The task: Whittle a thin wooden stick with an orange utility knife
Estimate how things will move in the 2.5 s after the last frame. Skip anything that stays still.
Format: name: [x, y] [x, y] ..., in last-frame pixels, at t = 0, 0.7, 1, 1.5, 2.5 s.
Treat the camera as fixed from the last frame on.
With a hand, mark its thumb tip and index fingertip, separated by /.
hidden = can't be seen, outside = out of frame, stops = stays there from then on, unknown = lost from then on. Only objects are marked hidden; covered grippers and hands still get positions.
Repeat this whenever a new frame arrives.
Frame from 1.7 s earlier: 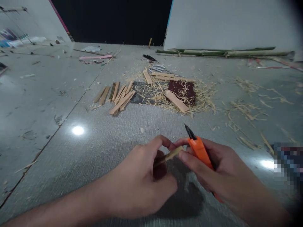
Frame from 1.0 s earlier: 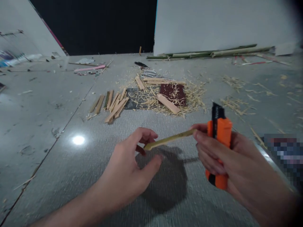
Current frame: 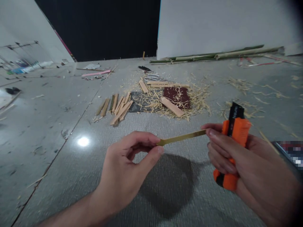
thin wooden stick: [182, 137] [180, 135] [180, 135] [183, 138] [177, 142]
orange utility knife: [233, 148] [232, 148] [231, 150] [230, 149] [224, 147]
right hand: [204, 127]/[202, 131] [203, 126]/[200, 130] [202, 127]/[199, 132] [204, 126]/[205, 143] [200, 129]/[197, 139]

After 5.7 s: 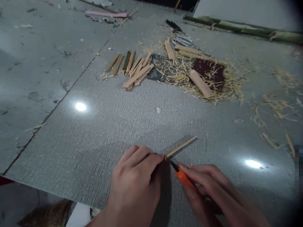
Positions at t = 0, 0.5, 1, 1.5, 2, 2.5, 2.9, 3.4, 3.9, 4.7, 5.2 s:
thin wooden stick: [180, 148] [181, 147] [178, 147] [179, 147] [179, 146] [178, 144] [178, 145] [178, 144] [178, 143] [272, 114] [227, 113]
orange utility knife: hidden hidden [227, 175] [196, 182] [195, 182] [196, 183] [196, 185] [196, 181] [188, 185] hidden [298, 128]
left hand: [153, 158]/[166, 161] [157, 163]/[163, 171] [158, 158]/[164, 168] [154, 159]/[166, 166] [154, 160]/[165, 169] [158, 159]/[164, 168] [152, 159]/[164, 166] [151, 160]/[164, 168] [158, 159]/[163, 167] [212, 130]/[227, 126] [201, 117]/[205, 108]

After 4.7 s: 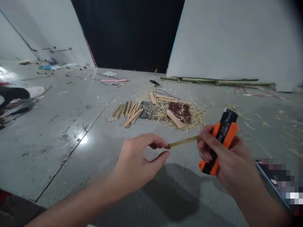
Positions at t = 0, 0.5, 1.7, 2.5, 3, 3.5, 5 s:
thin wooden stick: [184, 141] [175, 141] [178, 142] [168, 133] [171, 137] [170, 138] [173, 141]
orange utility knife: [220, 143] [204, 146] [204, 150] [182, 152] [176, 160] [195, 141] [176, 164]
left hand: [165, 151]/[166, 148] [163, 144]/[162, 140] [159, 144]/[161, 141] [156, 143]/[156, 144] [158, 148]/[159, 148] [161, 152]/[160, 153] [161, 140]/[157, 160]
right hand: [196, 130]/[200, 135] [188, 134]/[189, 137] [186, 140]/[188, 140] [177, 150]/[171, 146] [169, 156]/[165, 156] [187, 135]/[186, 143] [162, 162]/[170, 169]

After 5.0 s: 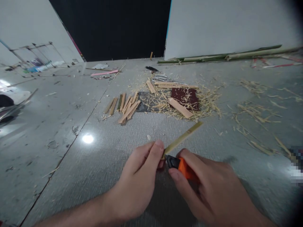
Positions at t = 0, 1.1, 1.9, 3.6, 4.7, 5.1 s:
thin wooden stick: [181, 139] [185, 147] [185, 139] [180, 138] [178, 138] [182, 141]
orange utility knife: [188, 170] [229, 157] [224, 157] hidden [193, 166] [229, 141]
left hand: [163, 139]/[161, 166] [175, 156]/[175, 152] [166, 152]/[169, 153] [165, 155]/[164, 157] [166, 154]/[169, 159] [168, 155]/[169, 159]
right hand: [169, 170]/[181, 178] [203, 131]/[199, 144] [219, 129]/[197, 141] unknown

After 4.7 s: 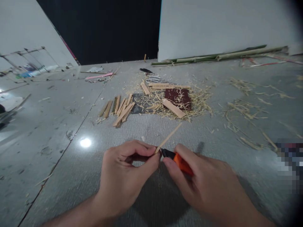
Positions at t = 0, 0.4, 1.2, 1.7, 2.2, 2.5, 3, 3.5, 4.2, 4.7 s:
thin wooden stick: [168, 137] [172, 140] [175, 141] [172, 139] [170, 136] [172, 137] [173, 139] [177, 144] [166, 165] [160, 160]
orange utility knife: [184, 164] [215, 138] [188, 169] [186, 168] [219, 134] [201, 159] [190, 166] [198, 164] [209, 161] [193, 161]
left hand: [158, 154]/[160, 159] [160, 154]/[159, 158] [157, 155]/[160, 157] [157, 155]/[160, 159] [157, 155]/[155, 159] [157, 154]/[157, 155] [156, 157]/[157, 161] [160, 165]/[160, 174] [169, 150]/[162, 178] [163, 145]/[158, 178]
right hand: [166, 157]/[181, 165] [198, 128]/[208, 150] [167, 165]/[183, 180] [166, 165]/[182, 178] [203, 123]/[213, 141] [180, 150]/[194, 167] [170, 162]/[183, 177] unknown

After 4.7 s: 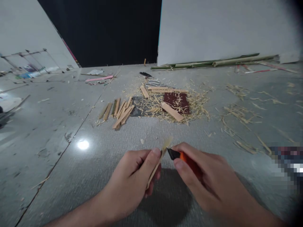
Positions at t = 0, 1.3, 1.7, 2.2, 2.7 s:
thin wooden stick: [159, 163] [176, 143] [175, 143] [174, 145] [172, 140]
orange utility knife: [190, 165] [219, 157] [219, 156] [220, 157] [199, 147]
left hand: [161, 149]/[156, 182] [161, 154]/[160, 154] [161, 154]/[157, 151] [157, 156]/[155, 152] [153, 156]/[154, 157]
right hand: [173, 159]/[174, 165] [190, 135]/[191, 135] [195, 134]/[194, 139] [199, 132]/[191, 135] [192, 145]/[191, 158]

